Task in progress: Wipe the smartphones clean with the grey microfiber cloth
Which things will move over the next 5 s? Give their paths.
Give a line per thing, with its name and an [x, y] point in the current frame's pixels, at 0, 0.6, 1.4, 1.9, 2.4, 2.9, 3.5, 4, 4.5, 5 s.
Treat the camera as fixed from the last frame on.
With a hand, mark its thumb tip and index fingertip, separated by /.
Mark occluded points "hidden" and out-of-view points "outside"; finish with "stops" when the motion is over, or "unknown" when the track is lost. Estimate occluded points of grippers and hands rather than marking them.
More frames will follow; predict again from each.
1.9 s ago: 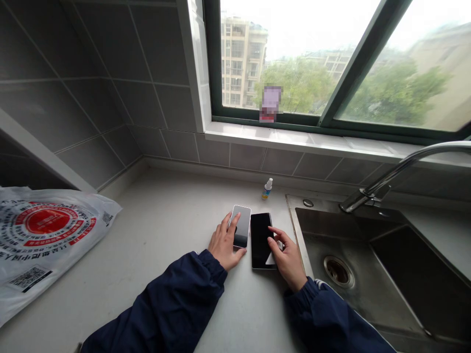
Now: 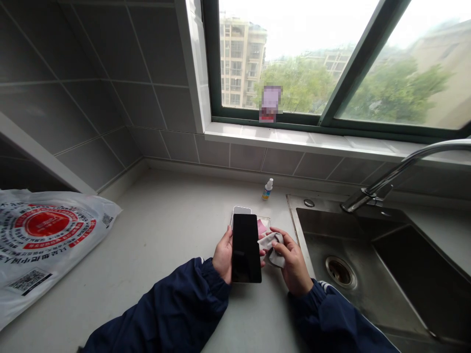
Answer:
black smartphone: [246, 247] [248, 255] [245, 250] [248, 256] [249, 262] [251, 270] [251, 270] [251, 273] [251, 274] [249, 265]
grey microfiber cloth: [272, 247] [275, 244] [269, 246] [280, 238] [255, 231] [257, 232] [259, 231] [257, 233] [256, 234] [249, 241]
left hand: [232, 225]/[258, 230] [237, 228]/[262, 240] [234, 227]/[258, 235] [239, 228]/[266, 236] [243, 232]/[265, 234] [248, 236]/[268, 233] [242, 234]/[270, 237] [243, 235]/[272, 241] [246, 236]/[273, 243] [239, 231]/[267, 238]
right hand: [274, 239]/[272, 230] [274, 237]/[272, 237] [267, 242]/[264, 242] [284, 233]/[283, 232] [257, 262]/[251, 241] [251, 268]/[251, 238] [253, 263]/[254, 234] [253, 264]/[253, 235] [256, 259]/[257, 232] [245, 278]/[241, 247]

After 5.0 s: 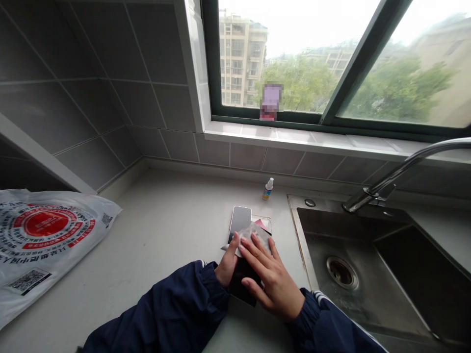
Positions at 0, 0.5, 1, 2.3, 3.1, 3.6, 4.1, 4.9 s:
black smartphone: [249, 266] [246, 256] [249, 265] hidden [248, 273] [240, 249] [242, 250] [248, 272]
grey microfiber cloth: [249, 241] [249, 237] [253, 232] [238, 257] [253, 233] [242, 247] [231, 259] [255, 231]
left hand: [238, 231]/[267, 238] [232, 226]/[260, 229] [245, 239]/[262, 233] unknown
right hand: [245, 278]/[241, 247] [250, 272]/[244, 245] [254, 262]/[256, 233] [234, 307]/[224, 272] [253, 264]/[253, 235] [239, 294]/[233, 260] [235, 306]/[227, 268] [255, 262]/[258, 233]

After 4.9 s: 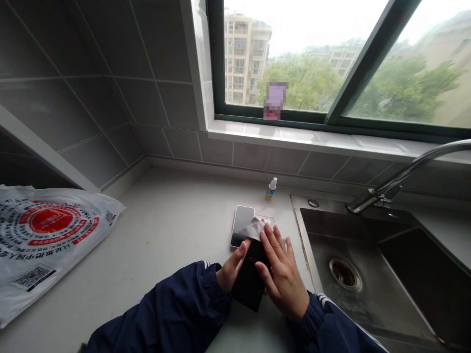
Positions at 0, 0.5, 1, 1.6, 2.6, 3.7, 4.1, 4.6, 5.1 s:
black smartphone: [252, 273] [247, 260] [245, 250] [240, 247] [246, 249] [241, 244] [243, 250] [245, 249] [246, 253]
grey microfiber cloth: [259, 231] [252, 236] [246, 248] [245, 259] [241, 258] [238, 261] [238, 263] [238, 263] [242, 252]
left hand: [245, 240]/[265, 231] [238, 227]/[260, 224] [230, 219]/[258, 221] [230, 220]/[259, 222] [234, 223]/[254, 218] [224, 221]/[247, 220] [227, 223]/[251, 227] [227, 225]/[250, 226] [229, 226]/[254, 231]
right hand: [259, 262]/[262, 233] [264, 265]/[257, 242] [261, 275]/[252, 254] [255, 298]/[244, 270] [245, 297]/[236, 270] [245, 300]/[232, 274] [243, 301]/[231, 273] [243, 301]/[230, 273] [242, 292]/[237, 258]

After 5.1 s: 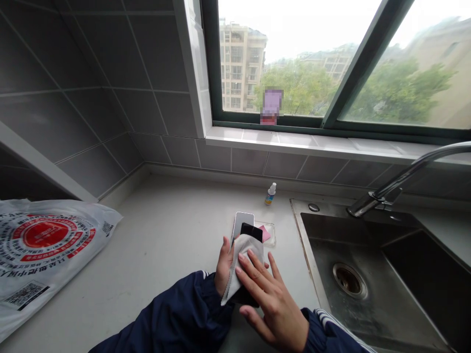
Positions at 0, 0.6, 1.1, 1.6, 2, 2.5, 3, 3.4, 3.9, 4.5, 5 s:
black smartphone: [247, 264] [247, 263] [248, 268] [249, 266] [250, 267] [252, 278] [241, 254] [246, 260] [252, 283] stops
grey microfiber cloth: [242, 263] [246, 256] [251, 239] [247, 268] [246, 263] [256, 254] [237, 278] [238, 278] [260, 249] [258, 246] [255, 249]
left hand: [228, 236]/[254, 239] [228, 234]/[253, 233] [229, 233]/[257, 229] [229, 233]/[256, 230] [236, 238]/[261, 243] [239, 246]/[266, 247] [219, 227]/[247, 227] [225, 233]/[250, 227] [240, 251]/[267, 244] [243, 251]/[266, 246] [251, 262]/[268, 253]
right hand: [243, 306]/[237, 269] [246, 300]/[241, 266] [248, 276]/[245, 244] [258, 294]/[245, 271] [248, 293]/[243, 260] [246, 297]/[245, 258] [240, 332]/[228, 292] [241, 315]/[231, 281] [256, 278]/[259, 245] [261, 271]/[268, 240] [263, 271]/[265, 242]

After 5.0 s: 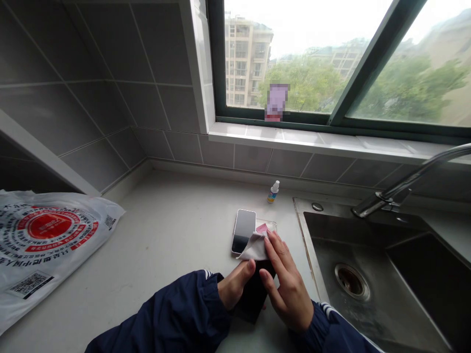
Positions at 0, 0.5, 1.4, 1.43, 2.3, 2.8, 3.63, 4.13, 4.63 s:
black smartphone: [255, 283] [253, 277] [248, 261] [248, 261] [239, 246] [234, 243] [242, 251] [250, 258] [253, 258]
grey microfiber cloth: [257, 247] [262, 244] [256, 241] [256, 241] [244, 258] [241, 266] [242, 271] [246, 278] [243, 275]
left hand: [253, 259]/[270, 252] [245, 247]/[262, 233] [236, 232]/[258, 228] [236, 232]/[259, 229] [223, 224]/[245, 221] [215, 222]/[241, 221] [221, 227]/[253, 232] [230, 240]/[258, 258] [236, 249]/[261, 256]
right hand: [264, 269]/[267, 240] [271, 263]/[272, 236] [268, 267]/[267, 240] [268, 268]/[266, 240] [258, 286]/[253, 254] [256, 293]/[248, 266] [251, 290]/[237, 278] [243, 304]/[234, 287] [250, 297]/[243, 267]

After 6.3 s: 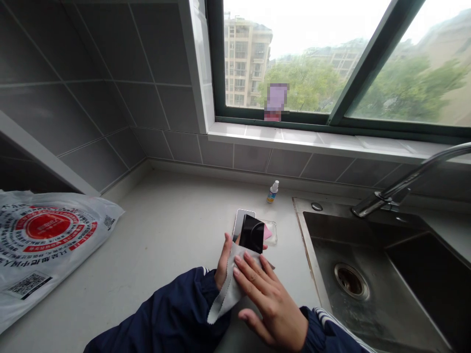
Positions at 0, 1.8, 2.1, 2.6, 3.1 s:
black smartphone: [248, 255] [257, 277] [258, 277] [251, 252] [244, 247]
grey microfiber cloth: [236, 277] [266, 242] [265, 243] [248, 258] [241, 267]
left hand: [230, 232]/[262, 242] [249, 244]/[270, 240] [251, 254]/[266, 245] [230, 232]/[260, 236] [224, 225]/[249, 222]
right hand: [241, 314]/[235, 272] [266, 264]/[273, 235] [263, 268]/[270, 238] [244, 299]/[238, 264] [242, 306]/[231, 275]

